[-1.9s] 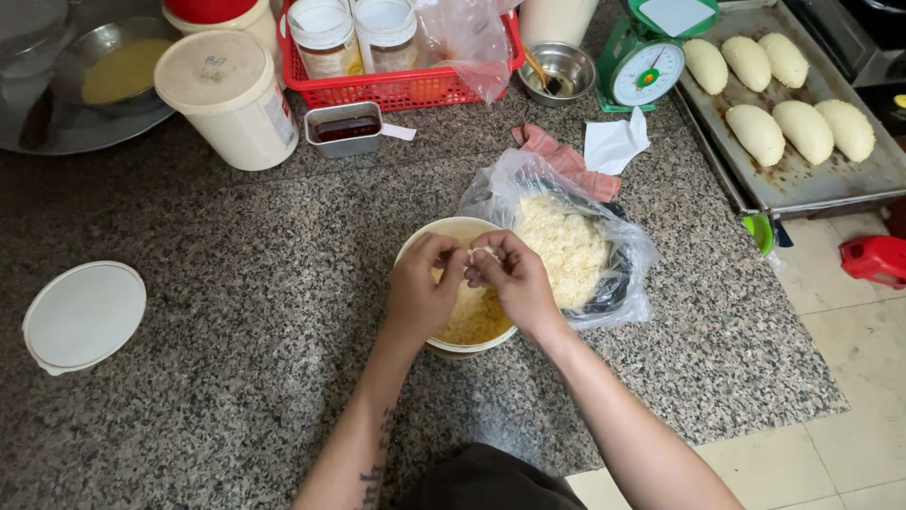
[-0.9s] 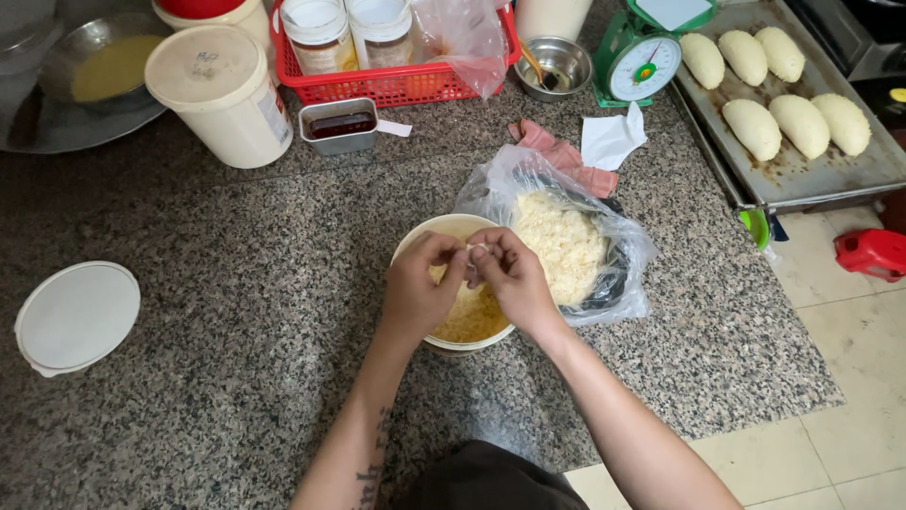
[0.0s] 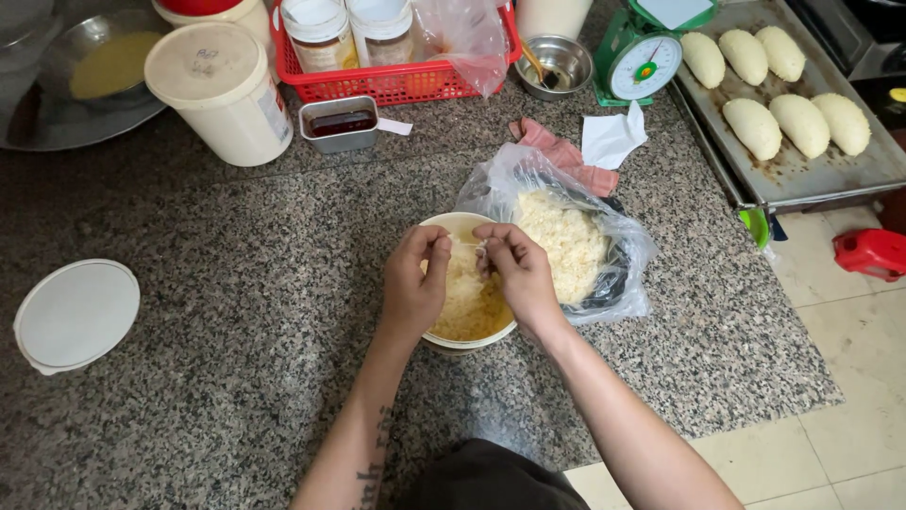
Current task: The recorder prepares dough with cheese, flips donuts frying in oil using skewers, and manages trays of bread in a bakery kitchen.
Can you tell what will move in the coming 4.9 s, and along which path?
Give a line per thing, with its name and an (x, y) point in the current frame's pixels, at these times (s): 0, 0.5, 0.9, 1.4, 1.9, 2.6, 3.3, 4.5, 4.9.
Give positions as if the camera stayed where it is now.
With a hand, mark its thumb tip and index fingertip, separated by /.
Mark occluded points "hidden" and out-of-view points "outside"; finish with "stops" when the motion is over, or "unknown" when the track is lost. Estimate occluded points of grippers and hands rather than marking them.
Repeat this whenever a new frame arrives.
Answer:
right hand: (492, 242)/(479, 235) (478, 243)/(475, 243) (474, 248)/(468, 246) (491, 239)/(481, 245) (483, 250)/(479, 240) (492, 243)/(488, 216) (479, 248)/(465, 246) (468, 254)/(467, 248) (485, 246)/(476, 253)

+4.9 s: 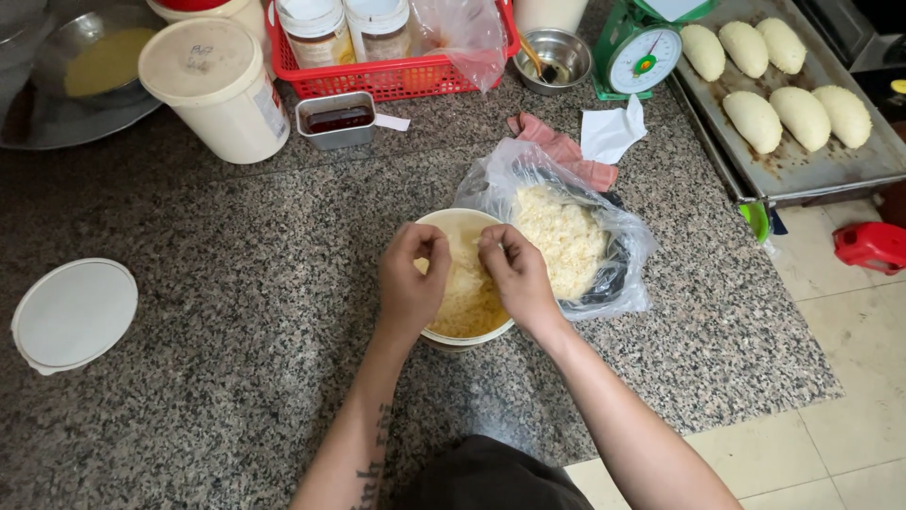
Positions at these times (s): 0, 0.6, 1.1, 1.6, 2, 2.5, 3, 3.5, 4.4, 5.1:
clump of shredded cheese: (484, 244) (472, 255) (465, 247) (467, 244) (466, 247) (474, 242) (484, 235) (466, 241) (481, 241) (470, 242)
left hand: (441, 241)/(443, 245) (461, 253)/(463, 249) (449, 242)/(455, 244) (461, 252)/(460, 251) (456, 251)/(456, 254) (456, 243)/(453, 242) (443, 236)/(446, 244) (459, 248)/(456, 250) (465, 252)/(454, 225) (464, 247)/(459, 248)
right hand: (485, 242)/(476, 249) (480, 253)/(473, 219) (484, 244)/(465, 240) (471, 253)/(468, 250) (470, 251)/(463, 254) (482, 240)/(473, 245) (491, 234)/(481, 240) (465, 251)/(465, 250) (489, 240)/(481, 246) (473, 247)/(471, 248)

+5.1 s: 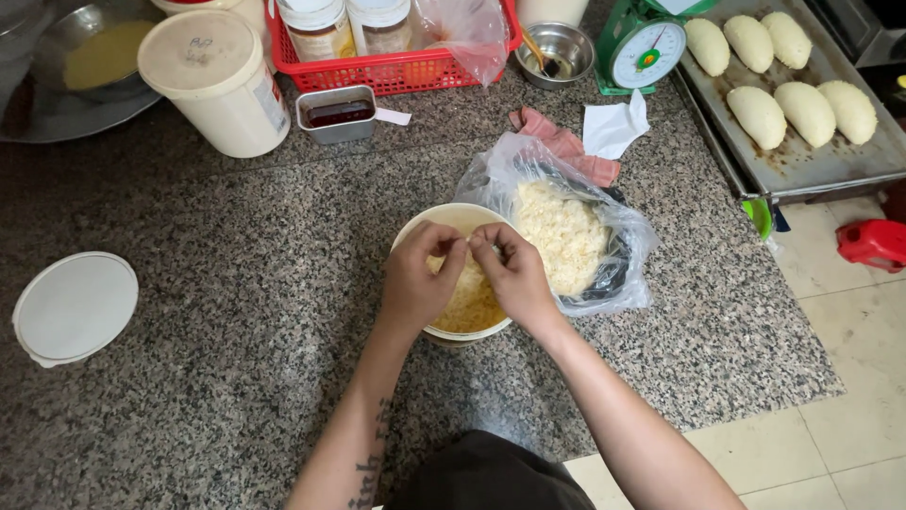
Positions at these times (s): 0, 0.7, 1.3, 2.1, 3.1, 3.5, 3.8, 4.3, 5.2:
clump of shredded cheese: (470, 239) (485, 251) (473, 239) (467, 236) (474, 235) (471, 243) (481, 232) (494, 253) (484, 228)
left hand: (464, 245)/(460, 245) (450, 240)/(453, 238) (460, 243)/(461, 241) (462, 238)/(460, 232) (432, 231)/(438, 237) (460, 248)/(460, 251) (443, 236)/(448, 246) (488, 268)/(479, 239) (432, 227)/(431, 229)
right hand: (473, 244)/(471, 245) (511, 219)/(472, 226) (479, 243)/(472, 224) (473, 238)/(469, 239) (486, 230)/(478, 237) (475, 236)/(472, 240) (493, 223)/(475, 235) (519, 210)/(484, 202) (491, 232)/(487, 222)

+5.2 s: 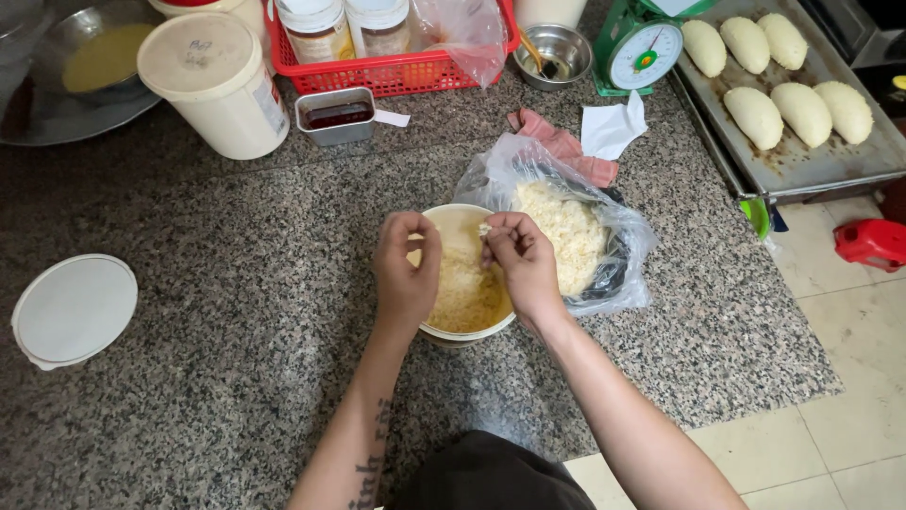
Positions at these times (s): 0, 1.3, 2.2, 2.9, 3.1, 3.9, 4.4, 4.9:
clump of shredded cheese: (484, 229) (467, 242) (464, 240) (464, 243) (471, 243) (478, 240) (474, 237) (466, 235)
left hand: (432, 229)/(430, 231) (463, 245)/(457, 244) (454, 239)/(457, 248) (460, 250)/(460, 253) (451, 244)/(453, 254) (454, 250)/(453, 252) (470, 252)/(464, 242) (461, 246)/(462, 243)
right hand: (491, 233)/(486, 223) (477, 241)/(477, 222) (471, 245)/(469, 243) (466, 248)/(464, 244) (477, 239)/(468, 251) (478, 240)/(471, 245) (475, 236)/(471, 239) (468, 245)/(468, 240)

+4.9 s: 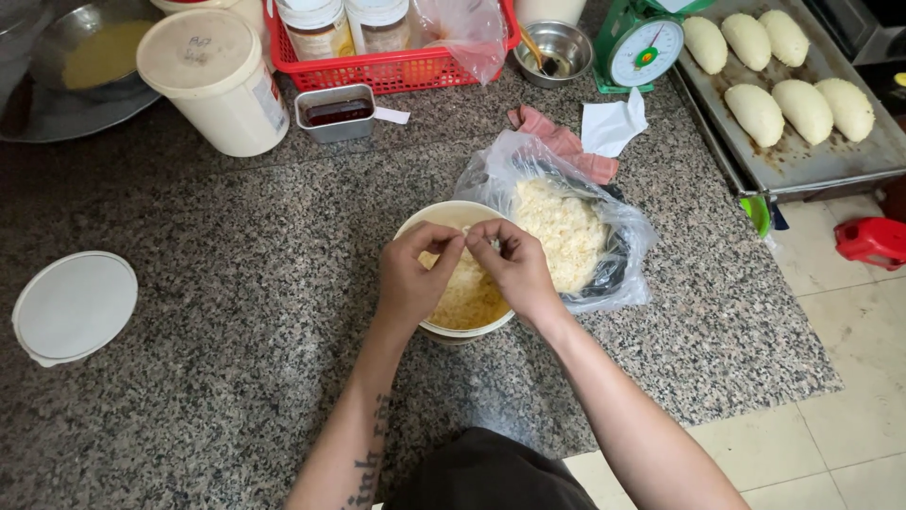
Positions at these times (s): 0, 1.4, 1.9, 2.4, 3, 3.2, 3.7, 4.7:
left hand: (461, 244)/(461, 241) (453, 235)/(451, 238) (447, 235)/(448, 236) (444, 229)/(447, 232) (453, 231)/(455, 231) (461, 239)/(461, 239) (440, 231)/(442, 232) (467, 247)/(465, 246)
right hand: (468, 242)/(468, 238) (482, 238)/(475, 230) (483, 230)/(474, 228) (482, 231)/(472, 235) (470, 241)/(466, 243) (472, 239)/(470, 240) (486, 229)/(477, 236) (484, 231)/(475, 237)

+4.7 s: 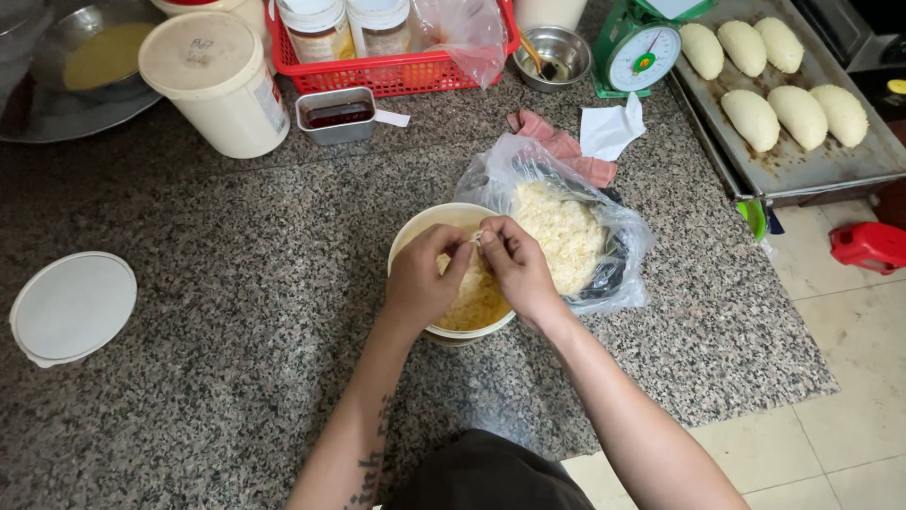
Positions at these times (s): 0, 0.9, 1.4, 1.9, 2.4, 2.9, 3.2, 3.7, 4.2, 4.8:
clump of shredded cheese: (477, 238) (472, 243) (472, 241) (469, 242) (475, 240) (475, 234) (490, 242) (495, 249) (488, 241) (475, 239)
left hand: (467, 249)/(465, 248) (459, 237)/(457, 254) (463, 241)/(459, 238) (462, 245)/(461, 245) (464, 247)/(461, 249) (445, 232)/(449, 235) (445, 225)/(451, 233) (491, 256)/(482, 255) (465, 242)/(464, 245) (458, 241)/(456, 245)
right hand: (484, 233)/(475, 239) (476, 237)/(475, 218) (480, 239)/(485, 212) (473, 243)/(484, 206) (483, 239)/(486, 230) (485, 237)/(492, 233) (501, 228)/(496, 209) (506, 228)/(491, 202) (486, 240)/(489, 212) (481, 243)/(488, 216)

